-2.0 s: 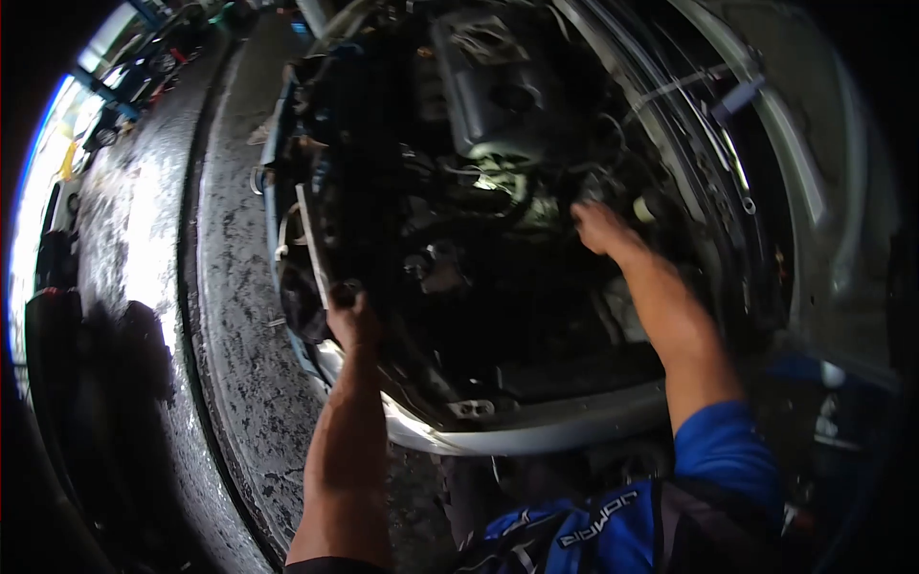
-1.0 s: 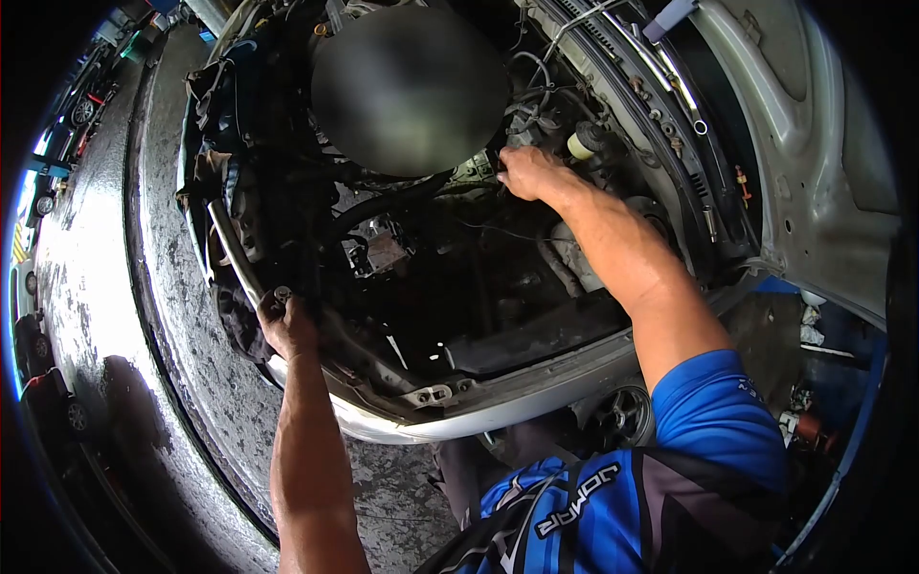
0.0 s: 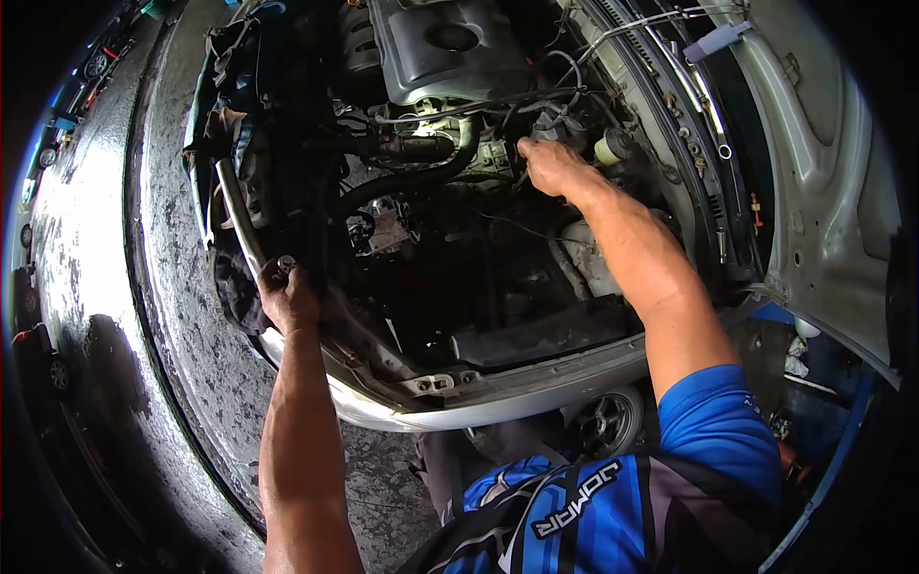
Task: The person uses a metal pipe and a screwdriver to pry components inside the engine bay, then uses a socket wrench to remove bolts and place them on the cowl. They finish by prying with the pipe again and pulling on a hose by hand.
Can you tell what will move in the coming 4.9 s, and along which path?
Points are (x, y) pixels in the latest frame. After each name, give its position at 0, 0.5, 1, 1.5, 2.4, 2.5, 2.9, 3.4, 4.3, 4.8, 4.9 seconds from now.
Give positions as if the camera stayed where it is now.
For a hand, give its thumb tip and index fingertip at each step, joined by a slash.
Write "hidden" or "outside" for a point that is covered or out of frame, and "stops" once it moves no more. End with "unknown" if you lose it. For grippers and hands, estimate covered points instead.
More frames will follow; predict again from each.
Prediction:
long socket extension bar: (523, 174) (522, 174) (523, 150) (565, 183) (669, 291) (707, 312) (762, 256) (769, 239) (482, 167) (453, 189) (452, 198)
right hand: (531, 159)/(530, 150) (535, 157)/(530, 153) (502, 146)/(509, 142) (500, 185)/(508, 183) (639, 195)/(640, 179) (703, 223)/(708, 207) (754, 207)/(758, 199) (709, 186)/(709, 175) (463, 165)/(476, 160) (441, 191)/(443, 184) (442, 195)/(443, 189)

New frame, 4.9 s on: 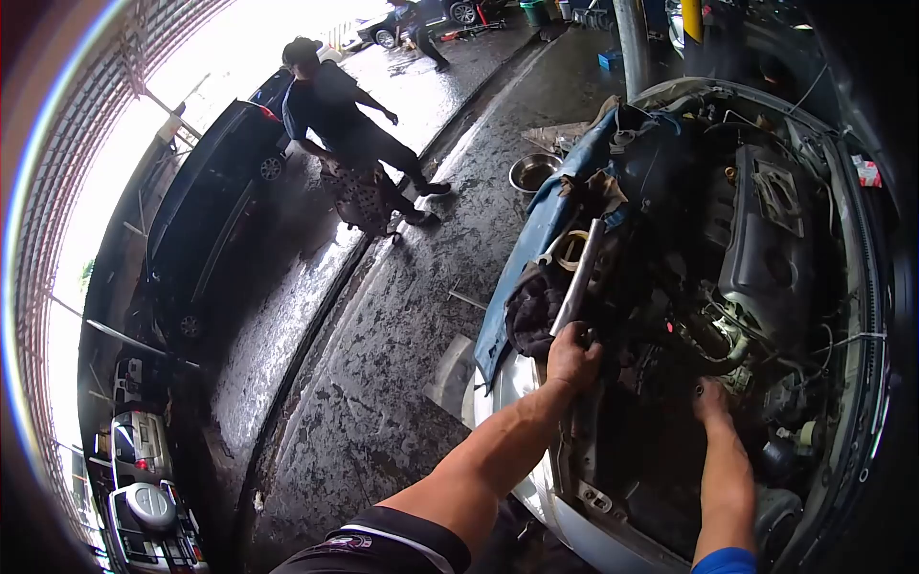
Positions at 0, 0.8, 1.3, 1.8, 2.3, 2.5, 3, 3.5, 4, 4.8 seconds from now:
metal ratchet wrench: (587, 334) (588, 334) (684, 356) (698, 366) (708, 374) (711, 377) (717, 373) (714, 382) (711, 390) hidden
long socket extension bar: (699, 389) (728, 377) (723, 379) hidden hidden hidden hidden hidden hidden hidden
left hand: (598, 340)/(585, 323) (598, 340)/(585, 325) (701, 362)/(691, 352) (723, 370)/(720, 364) (723, 377)/(720, 369) (729, 368)/(728, 361) (729, 376)/(728, 364) (730, 359)/(725, 357) (616, 352)/(594, 310) (569, 354)/(541, 320)
right hand: (696, 382)/(699, 377) (721, 368)/(724, 370) (717, 373)/(721, 373) (710, 367)/(716, 361) (709, 371)/(707, 364) (711, 370)/(709, 366) (710, 373)/(709, 367) (742, 360)/(724, 358) (738, 349)/(732, 354) (732, 378)/(729, 371)

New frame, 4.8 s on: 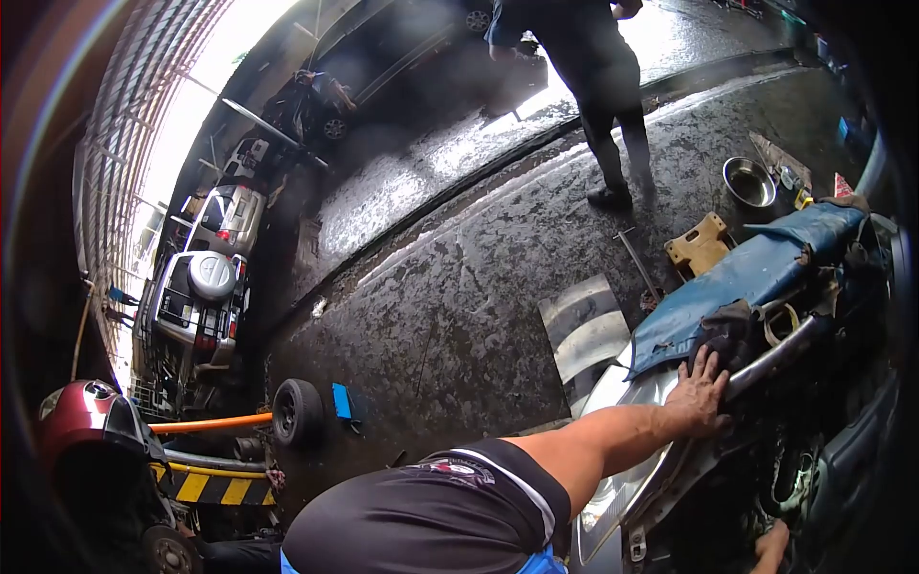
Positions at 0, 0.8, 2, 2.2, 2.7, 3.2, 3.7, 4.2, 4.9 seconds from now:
metal ratchet wrench: hidden (739, 553) (729, 542) (740, 526) (746, 534) (757, 529) (767, 512) (770, 519) (757, 512)
right hand: (767, 523)/(771, 515) (757, 522)/(760, 523) (779, 511)/(780, 510) (788, 515)/(778, 517) (785, 520)/(775, 513) (783, 525)/(777, 509) (779, 512)/(774, 508) (770, 519)/(776, 512) (760, 513)/(764, 505)

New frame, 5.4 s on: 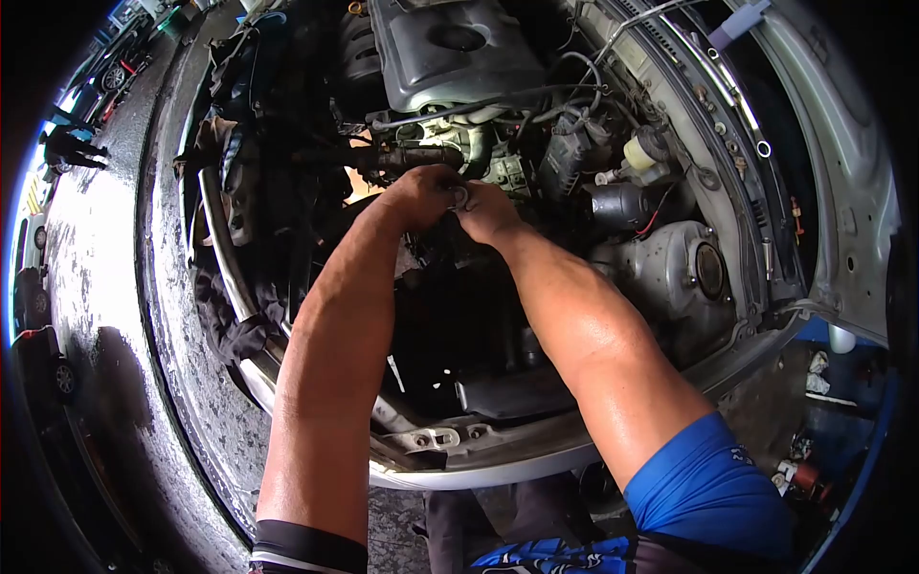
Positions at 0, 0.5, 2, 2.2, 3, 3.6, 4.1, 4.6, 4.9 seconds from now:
metal ratchet wrench: (452, 199) (420, 243) (211, 293) stops
long socket extension bar: (462, 205) (476, 186) hidden hidden hidden (463, 167) (447, 175) (460, 169) (469, 177)
left hand: (464, 191)/(461, 181) (449, 141)/(447, 142) (283, 312)/(227, 299) (283, 313)/(227, 297) (282, 304)/(226, 290) (285, 305)/(229, 289) unknown
right hand: (458, 196)/(453, 192) (467, 194)/(468, 186) (464, 165)/(470, 156) (465, 170)/(471, 160) (483, 168)/(480, 162) (475, 172)/(473, 165) (463, 175)/(466, 169) (469, 172)/(469, 160) (476, 170)/(474, 161)

